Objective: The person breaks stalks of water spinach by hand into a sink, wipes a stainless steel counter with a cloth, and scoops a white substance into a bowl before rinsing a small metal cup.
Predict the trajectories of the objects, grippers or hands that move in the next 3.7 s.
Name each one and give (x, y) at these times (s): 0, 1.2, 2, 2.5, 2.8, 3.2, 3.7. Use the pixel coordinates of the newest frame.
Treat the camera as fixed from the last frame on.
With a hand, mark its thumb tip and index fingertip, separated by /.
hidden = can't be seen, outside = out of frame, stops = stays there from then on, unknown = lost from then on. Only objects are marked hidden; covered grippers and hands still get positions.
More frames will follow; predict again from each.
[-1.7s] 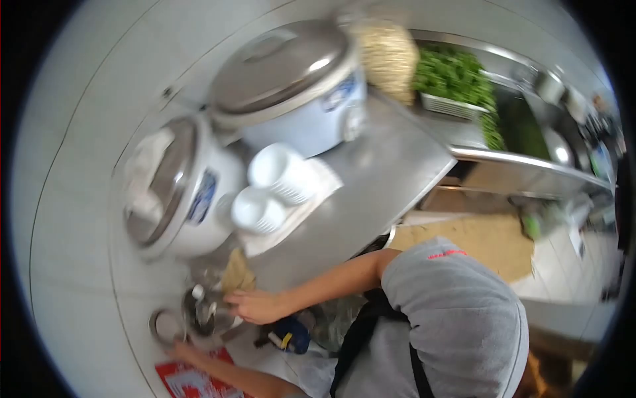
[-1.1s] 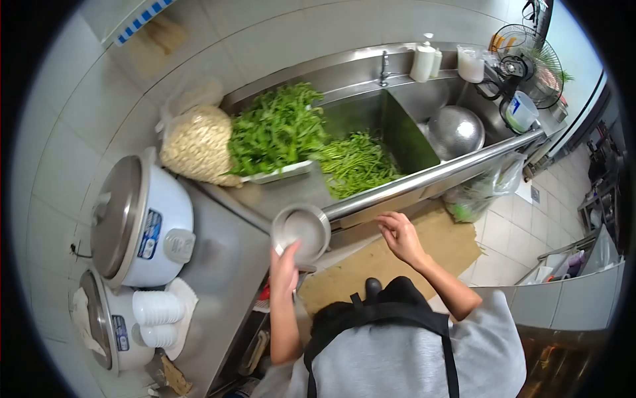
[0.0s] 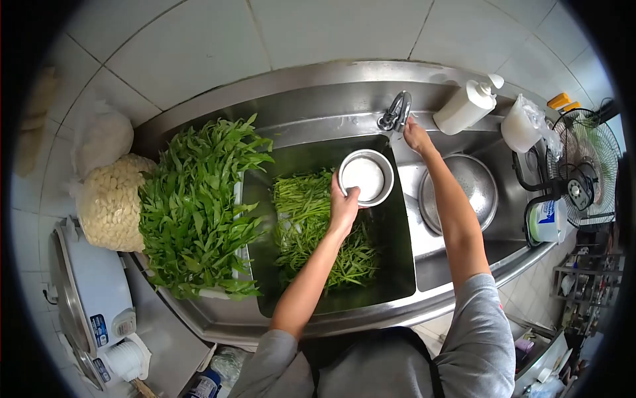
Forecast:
small round metal cup: (366, 178) (359, 178) (378, 188) (366, 186) (377, 149) (382, 220) (381, 233)
left hand: (358, 186)/(343, 166) (354, 182)/(344, 172) (361, 184)/(382, 171) (345, 188)/(363, 170) (355, 173)/(341, 122) (318, 252)/(306, 233) (301, 211)/(316, 199)
right hand: (398, 118)/(405, 113) (372, 167)/(371, 159) (415, 111)/(414, 109) (380, 190)/(381, 173) (420, 146)/(419, 119) (398, 223)/(400, 208) (404, 238)/(409, 228)

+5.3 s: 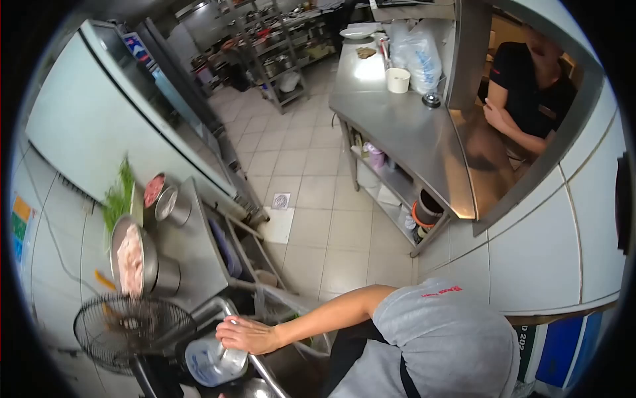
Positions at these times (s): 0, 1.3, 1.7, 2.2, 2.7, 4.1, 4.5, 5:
small round metal cup: hidden (273, 95) (275, 96) (312, 55) (343, 44) (356, 30) (348, 20) (353, 25)
tan wiping cloth: (366, 53) (366, 53) (366, 53) (351, 47) (341, 56) (360, 56) (347, 41) (359, 48)

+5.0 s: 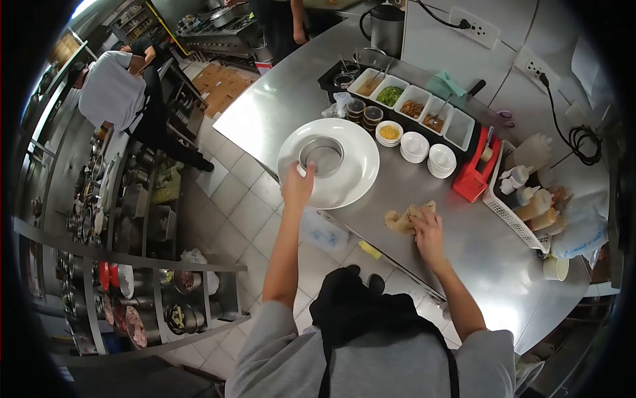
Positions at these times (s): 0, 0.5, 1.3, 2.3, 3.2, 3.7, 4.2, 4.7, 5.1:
small round metal cup: (321, 156) (280, 156) (333, 158) (345, 166) (345, 166) hidden hidden hidden hidden
tan wiping cloth: (408, 219) (338, 144) (422, 193) (451, 210) (451, 210) hidden hidden hidden hidden
left hand: (310, 164)/(303, 171) (264, 164)/(268, 168) (318, 155)/(309, 157) (532, 324)/(543, 313) (572, 349)/(574, 346) (589, 328)/(589, 325) unknown
right hand: (419, 221)/(415, 212) (327, 154)/(315, 143) (417, 200)/(416, 185) outside (501, 397)/outside (577, 348)/(578, 346) unknown

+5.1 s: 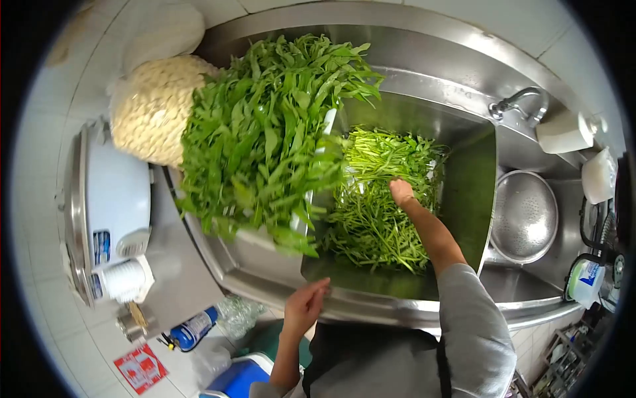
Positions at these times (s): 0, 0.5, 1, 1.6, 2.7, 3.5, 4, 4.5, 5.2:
bunch of water spinach stalks: hidden (386, 165) (468, 166) (501, 221) (465, 236) (457, 244) (476, 238) (476, 232) (470, 239)
left hand: (319, 289)/(324, 278) (318, 272)/(324, 263) (426, 222)/(428, 211) (472, 231)/(467, 224) (449, 204)/(437, 198) (448, 242)/(439, 228) (436, 247)/(428, 235) (398, 207)/(397, 219) (447, 239)/(437, 231)
right hand: (392, 187)/(391, 185) (385, 168)/(382, 162) (468, 139)/(472, 134) (499, 184)/(494, 181) (463, 201)/(462, 196) (467, 224)/(457, 227) (469, 215)/(468, 215) (486, 196)/(485, 200) (481, 189)/(482, 205)

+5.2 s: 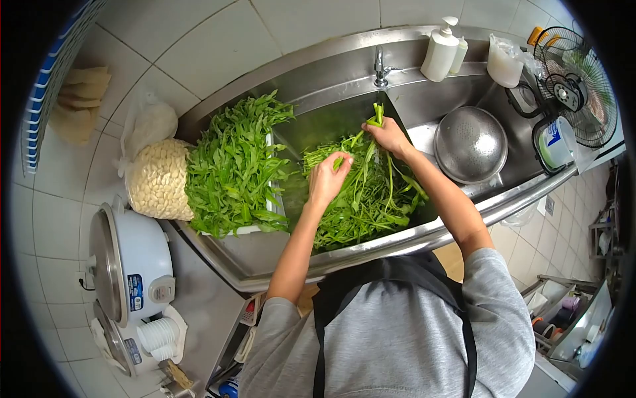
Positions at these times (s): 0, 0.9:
bunch of water spinach stalks: (376, 154) (361, 154)
right hand: (363, 124)/(372, 132) (350, 129)/(360, 138)

